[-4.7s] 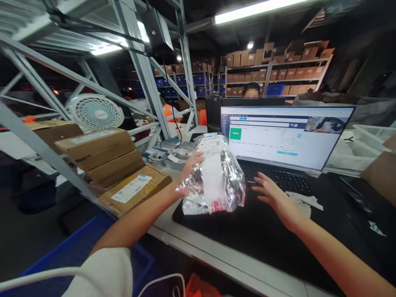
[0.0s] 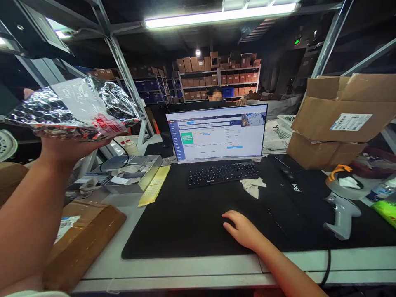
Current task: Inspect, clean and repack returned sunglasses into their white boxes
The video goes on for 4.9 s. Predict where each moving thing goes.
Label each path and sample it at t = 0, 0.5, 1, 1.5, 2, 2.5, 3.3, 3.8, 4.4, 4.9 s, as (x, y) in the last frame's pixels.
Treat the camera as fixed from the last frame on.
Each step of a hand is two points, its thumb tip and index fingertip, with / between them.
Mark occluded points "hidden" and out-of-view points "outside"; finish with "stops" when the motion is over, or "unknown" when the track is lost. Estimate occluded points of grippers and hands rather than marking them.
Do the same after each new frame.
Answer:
silver foil bubble mailer: hidden hidden hidden hidden (186, 212) (187, 220) (196, 210) (203, 212) (208, 208) (208, 208)
black utility knife: hidden hidden hidden hidden hidden hidden hidden (292, 185) (219, 206) (217, 204)
right hand: (225, 223)/(221, 217) (224, 223)/(220, 218) (224, 224)/(220, 219) (223, 224)/(219, 218) (252, 205)/(252, 195) (273, 217)/(279, 219) (285, 201)/(294, 204) (291, 192)/(298, 190) (225, 213)/(224, 204) (223, 210)/(223, 202)

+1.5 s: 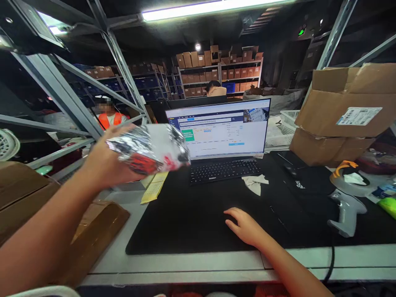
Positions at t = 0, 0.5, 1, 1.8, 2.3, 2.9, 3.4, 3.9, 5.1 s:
silver foil bubble mailer: hidden (189, 209) (190, 217) (199, 207) (206, 209) (211, 205) stops
black utility knife: hidden hidden hidden hidden (295, 182) (222, 203) (220, 202) (219, 201) (223, 201)
right hand: (226, 220)/(222, 215) (254, 202)/(255, 192) (275, 214)/(281, 215) (287, 198)/(297, 200) (295, 189)/(301, 186) (228, 210)/(227, 201) (227, 208)/(226, 200) (226, 207)/(225, 199) (230, 207)/(229, 199)

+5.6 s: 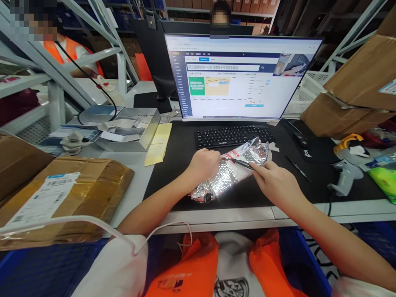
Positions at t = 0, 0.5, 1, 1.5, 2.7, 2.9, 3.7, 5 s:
silver foil bubble mailer: (228, 171) (230, 172) (229, 171) (230, 172) (226, 170) (218, 168) (212, 171) (225, 167)
black utility knife: (244, 164) (249, 165) (246, 163) (249, 163) (295, 166) (304, 172) (262, 156) (273, 184)
left hand: (220, 157)/(216, 163) (221, 158)/(216, 163) (219, 159)/(216, 163) (220, 158)/(217, 162) (212, 145)/(209, 152) (208, 140)/(206, 147) (227, 151)/(224, 144) (249, 177)/(251, 177)
right hand: (256, 171)/(252, 163) (259, 171)/(255, 164) (260, 170)/(256, 163) (261, 170)/(257, 163) (295, 173)/(293, 165) (303, 178)/(301, 172) (266, 160)/(262, 154) (279, 187)/(269, 182)

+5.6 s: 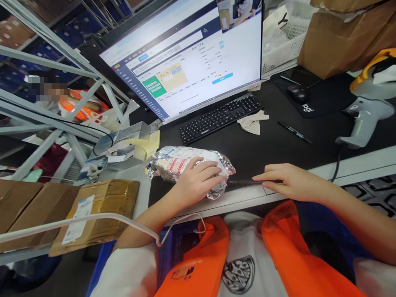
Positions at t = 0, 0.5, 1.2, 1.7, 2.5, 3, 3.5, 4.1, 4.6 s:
silver foil bubble mailer: (189, 167) (187, 167) (180, 169) (179, 174) (197, 172) (188, 176) (198, 189) (261, 194) (256, 179)
black utility knife: (252, 181) (244, 180) (244, 167) (230, 174) (243, 164) (234, 126) (255, 157) (323, 258) outside
left hand: (214, 178)/(223, 177) (213, 177)/(217, 178) (193, 176)/(195, 175) (190, 171)/(192, 172) (167, 186)/(161, 161) (159, 173)/(155, 185) (204, 149)/(188, 164) (281, 150)/(257, 167) (282, 172)/(255, 181)
right hand: (261, 183)/(250, 180) (256, 183)/(245, 180) (262, 168)/(249, 164) (245, 176)/(235, 174) (251, 170)/(241, 164) (240, 130)/(237, 123) unknown

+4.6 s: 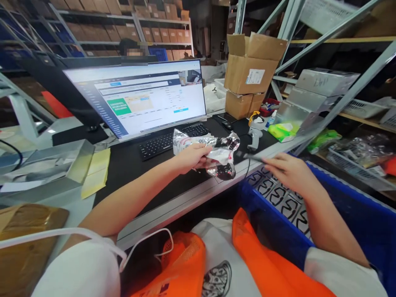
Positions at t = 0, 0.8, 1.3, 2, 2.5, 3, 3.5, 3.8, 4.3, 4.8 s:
silver foil bubble mailer: (207, 153) (212, 164) (211, 157) (214, 149) (217, 149) (176, 162) (168, 170) (161, 166) (161, 158) (157, 148)
black utility knife: (259, 160) (261, 168) (262, 172) (246, 163) (263, 152) (238, 146) (239, 129) hidden hidden hidden
left hand: (218, 146)/(207, 154) (233, 181)/(231, 183) (226, 161)/(222, 166) (221, 142)/(216, 150) (210, 130)/(208, 143) (142, 149)/(134, 164) (139, 166)/(133, 159) (142, 156)/(134, 167) (145, 126)/(136, 142) (127, 105)/(116, 126)
right hand: (266, 169)/(259, 162) (265, 174)/(262, 171) (267, 177)/(262, 172) (258, 164)/(249, 160) (274, 155)/(267, 152) (241, 147)/(239, 147) (237, 129)/(238, 130) (242, 132)/(245, 130) (191, 145)/(186, 146) (171, 136)/(168, 139)

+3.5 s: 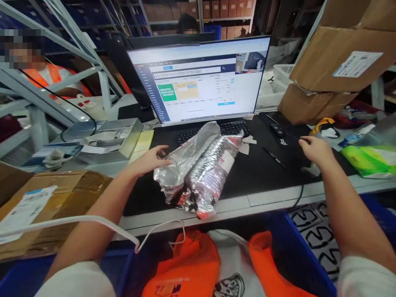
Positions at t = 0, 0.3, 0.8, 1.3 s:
silver foil bubble mailer: (199, 170) (193, 165) (197, 168) (196, 158)
left hand: (174, 161)/(170, 149) (178, 151)/(169, 159) (187, 128)/(175, 143) (173, 103)/(157, 125)
right hand: (296, 141)/(295, 141) (299, 144)/(304, 142) (234, 158)/(227, 156) (214, 143)/(209, 144)

